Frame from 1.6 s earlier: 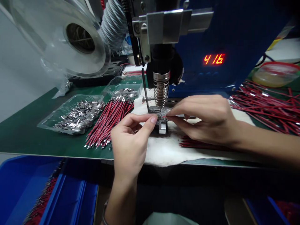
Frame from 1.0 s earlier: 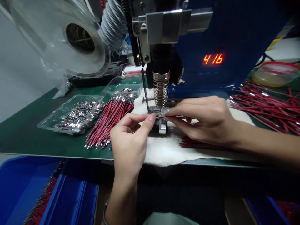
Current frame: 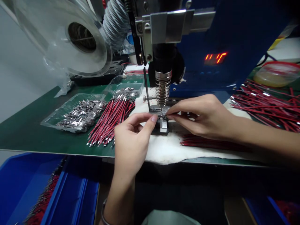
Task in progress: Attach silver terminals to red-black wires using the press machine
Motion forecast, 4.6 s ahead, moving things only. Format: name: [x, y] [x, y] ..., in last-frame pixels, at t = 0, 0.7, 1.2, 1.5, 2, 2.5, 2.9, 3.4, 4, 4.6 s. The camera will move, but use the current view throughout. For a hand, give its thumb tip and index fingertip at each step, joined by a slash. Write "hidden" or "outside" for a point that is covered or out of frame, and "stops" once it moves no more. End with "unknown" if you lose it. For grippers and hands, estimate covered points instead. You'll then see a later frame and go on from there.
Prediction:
right hand: [172, 118]/[167, 119] [173, 118]/[169, 119] [172, 118]/[168, 120] [172, 118]/[168, 120] [172, 118]/[168, 120] [181, 119]/[175, 120] [177, 118]/[171, 121] [171, 118]/[166, 120] [174, 118]/[167, 119] [171, 117]/[165, 118]

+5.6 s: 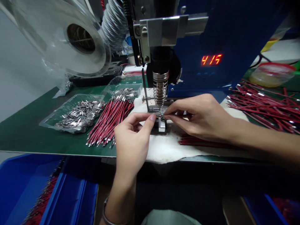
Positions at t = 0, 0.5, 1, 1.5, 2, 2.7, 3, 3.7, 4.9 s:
right hand: [170, 117]/[165, 119] [169, 117]/[165, 119] [177, 120]/[167, 120] [170, 117]/[165, 117] stops

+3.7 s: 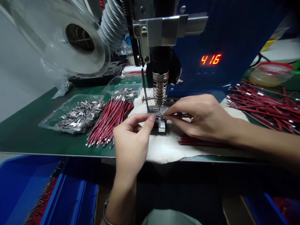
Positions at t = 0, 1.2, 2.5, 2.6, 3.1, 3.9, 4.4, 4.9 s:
silver terminal: [157, 116] [158, 117] [158, 116] [157, 116] [164, 114] hidden hidden hidden
red-black wire: hidden hidden hidden hidden hidden hidden [184, 132] [180, 124]
left hand: [156, 116]/[154, 117] [156, 116]/[155, 116] [155, 116]/[155, 117] [154, 116]/[153, 118] [185, 137]/[190, 137] [127, 107]/[123, 111] [116, 98]/[105, 109] unknown
right hand: [171, 117]/[166, 121] [171, 117]/[165, 120] [170, 117]/[166, 118] [172, 116]/[166, 117] [178, 122]/[179, 127] [191, 133]/[192, 136] [189, 131]/[187, 136] [185, 123]/[183, 127]

